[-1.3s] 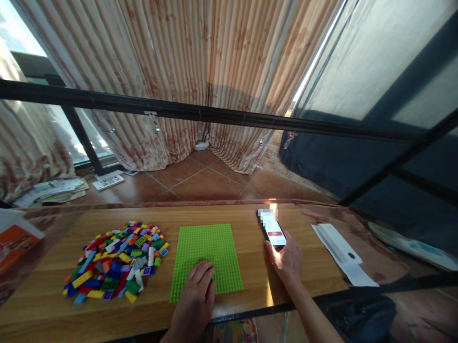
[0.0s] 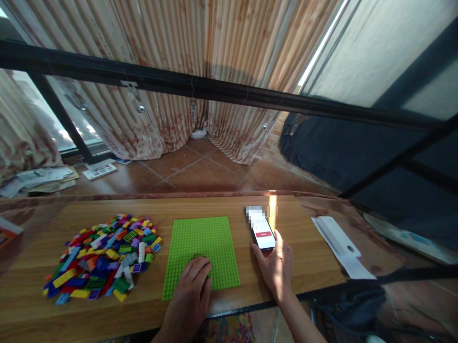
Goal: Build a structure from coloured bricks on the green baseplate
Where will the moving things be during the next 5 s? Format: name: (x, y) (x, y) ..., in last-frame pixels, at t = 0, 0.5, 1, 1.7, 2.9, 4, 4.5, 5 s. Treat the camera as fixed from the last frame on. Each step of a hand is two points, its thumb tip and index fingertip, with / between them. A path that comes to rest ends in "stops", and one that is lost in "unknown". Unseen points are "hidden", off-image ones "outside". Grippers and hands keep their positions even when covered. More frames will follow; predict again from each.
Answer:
smartphone: (260, 228) (259, 228) (260, 228) (260, 228) (260, 227) (296, 211) stops
right hand: (256, 245)/(274, 231) (255, 245)/(273, 232) (256, 245)/(272, 232) (255, 245)/(272, 232) (256, 243)/(273, 231) (296, 222)/(310, 218) (295, 221)/(316, 218) (297, 232)/(316, 229)

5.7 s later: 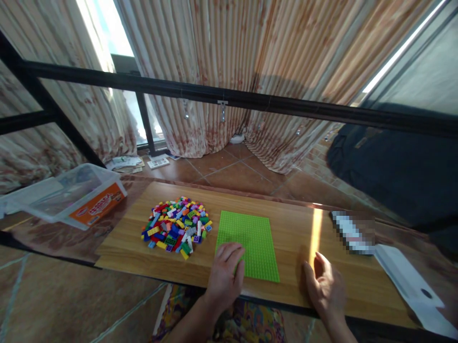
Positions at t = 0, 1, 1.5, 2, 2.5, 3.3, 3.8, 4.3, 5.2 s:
grey brick: hidden (195, 229) (207, 237) (219, 246) (231, 255) (207, 272) (209, 275) stops
small lime green brick: hidden hidden hidden hidden (208, 229) (203, 234) (205, 236) (207, 239) (210, 242)
left hand: (239, 261)/(245, 251) (198, 231)/(197, 225) unknown
right hand: (308, 264)/(316, 255) (305, 261)/(305, 254) (307, 260)/(306, 255) (309, 262)/(305, 257) (306, 261)/(305, 258) (208, 240)/(205, 233) (206, 238)/(205, 234) (180, 233)/(177, 225) (223, 231)/(226, 229)

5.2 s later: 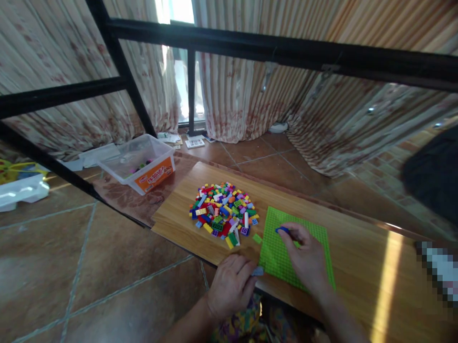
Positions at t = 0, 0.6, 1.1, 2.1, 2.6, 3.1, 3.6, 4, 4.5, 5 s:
grey brick: (258, 272) (259, 270) (259, 270) (301, 263) (301, 275) stops
dark blue brick: (282, 230) (306, 254) (310, 259) stops
small light blue brick: hidden hidden hidden (323, 239) (305, 234) (297, 235) stops
left hand: (255, 278)/(259, 268) (255, 275)/(259, 267) (256, 275)/(258, 266) (295, 266)/(299, 264) (294, 276)/(303, 277) (295, 277)/(303, 276) stops
right hand: (280, 231)/(281, 228) (296, 249)/(294, 240) (258, 226)/(253, 224) (326, 242)/(317, 237) (307, 238)/(300, 231) (299, 239)/(296, 231) stops

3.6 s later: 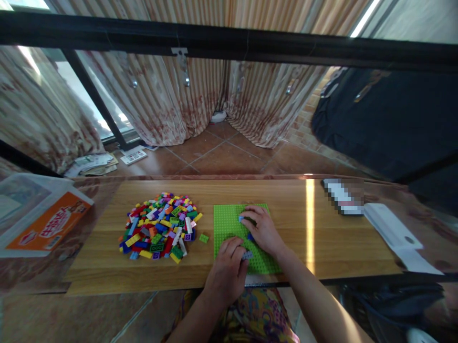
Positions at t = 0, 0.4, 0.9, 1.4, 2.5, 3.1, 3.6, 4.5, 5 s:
grey brick: (247, 255) (248, 256) (248, 257) (246, 256) (235, 220) stops
left hand: (245, 260)/(250, 257) (245, 261)/(250, 257) (246, 261)/(250, 258) (245, 260)/(250, 257) (231, 223)/(234, 218) (231, 223)/(234, 217) (232, 224)/(233, 217) (231, 224)/(233, 215) (230, 224)/(232, 219)

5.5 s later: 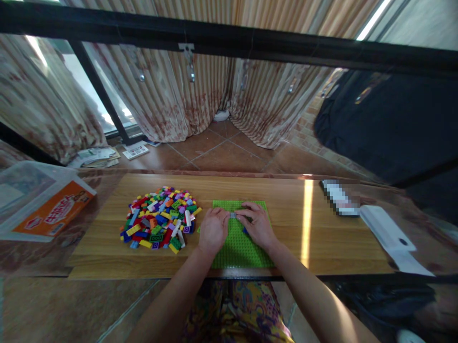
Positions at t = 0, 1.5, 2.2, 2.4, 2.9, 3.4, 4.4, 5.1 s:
left hand: (228, 215)/(230, 218) (232, 222)/(233, 211) (236, 226)/(237, 215) (235, 227)/(237, 215) (232, 231)/(231, 215) (233, 231)/(230, 217) (241, 230)/(237, 213) (231, 227)/(228, 207)
right hand: (237, 216)/(234, 214) (251, 229)/(250, 219) (248, 233)/(246, 225) (247, 232)/(246, 225) (248, 231)/(246, 225) (248, 230)/(246, 224) (248, 230)/(245, 224) (250, 227)/(249, 221)

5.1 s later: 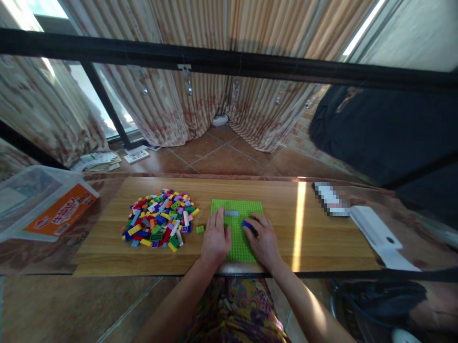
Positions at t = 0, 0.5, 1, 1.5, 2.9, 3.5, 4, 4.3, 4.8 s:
dark blue brick: (247, 225) (245, 225) hidden hidden hidden hidden hidden (244, 223) (244, 216)
left hand: (228, 227)/(225, 208) (225, 226)/(223, 207) (222, 231)/(222, 208) (221, 233)/(223, 209) (219, 232)/(211, 205) (220, 231)/(212, 205) (221, 232)/(221, 209) (228, 232)/(232, 212) (231, 231)/(235, 214)
right hand: (246, 227)/(244, 221) (242, 227)/(240, 217) (228, 227)/(226, 212) (229, 221)/(225, 213) (204, 195)/(210, 203) (209, 184)/(211, 197) (219, 185)/(219, 199) (245, 184)/(241, 196) (242, 219)/(242, 215)

